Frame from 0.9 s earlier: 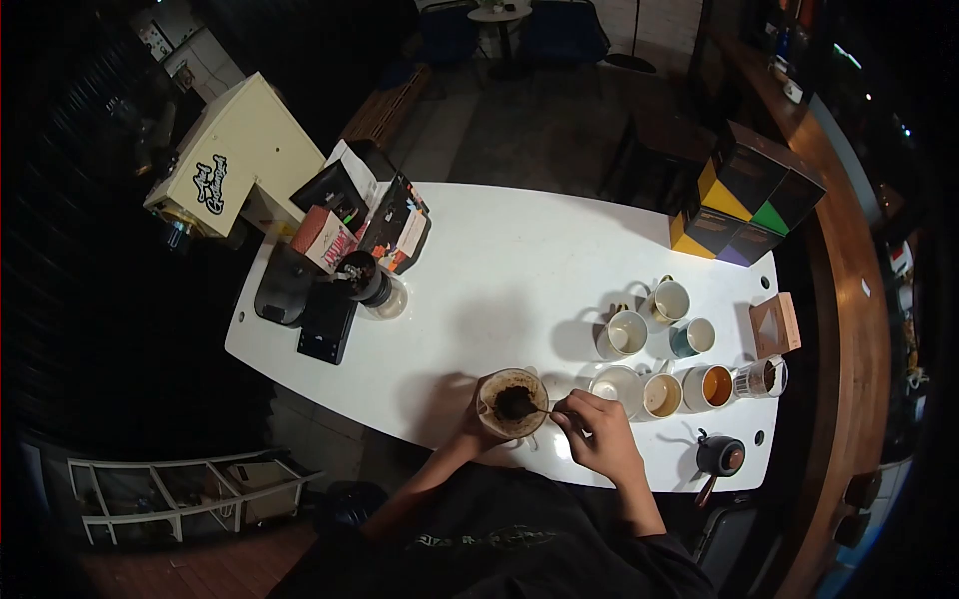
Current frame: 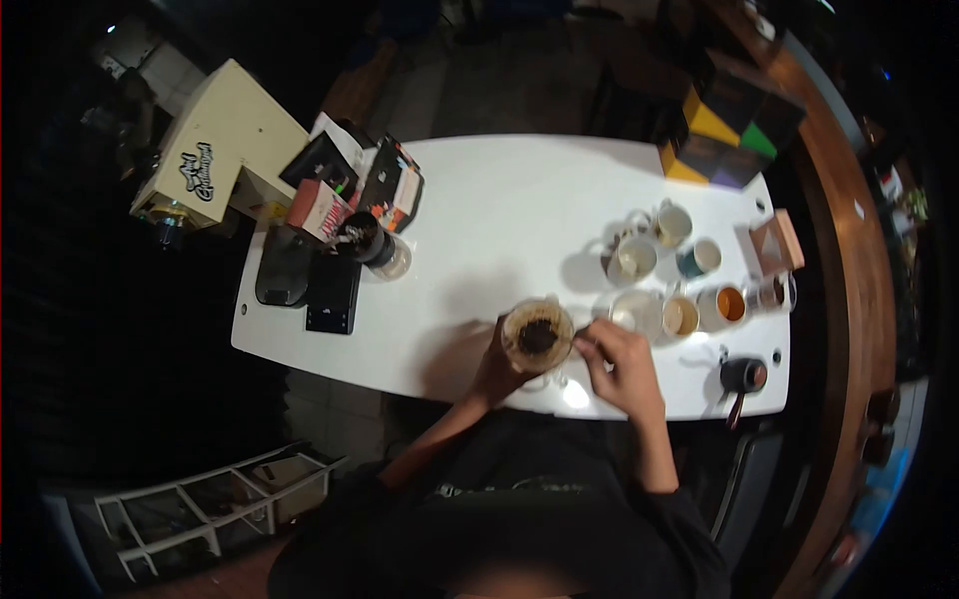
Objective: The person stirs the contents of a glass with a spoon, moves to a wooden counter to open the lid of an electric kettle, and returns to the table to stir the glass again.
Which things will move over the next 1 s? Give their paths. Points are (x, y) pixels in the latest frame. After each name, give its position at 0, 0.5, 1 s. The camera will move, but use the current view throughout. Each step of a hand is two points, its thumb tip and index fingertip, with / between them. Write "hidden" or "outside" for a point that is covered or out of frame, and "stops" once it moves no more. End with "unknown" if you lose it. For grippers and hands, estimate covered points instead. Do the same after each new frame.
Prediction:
metal spoon: (565, 337) (561, 344) (551, 351)
right hand: (577, 345)/(582, 343) (564, 353)/(571, 355) (557, 363)/(563, 365)

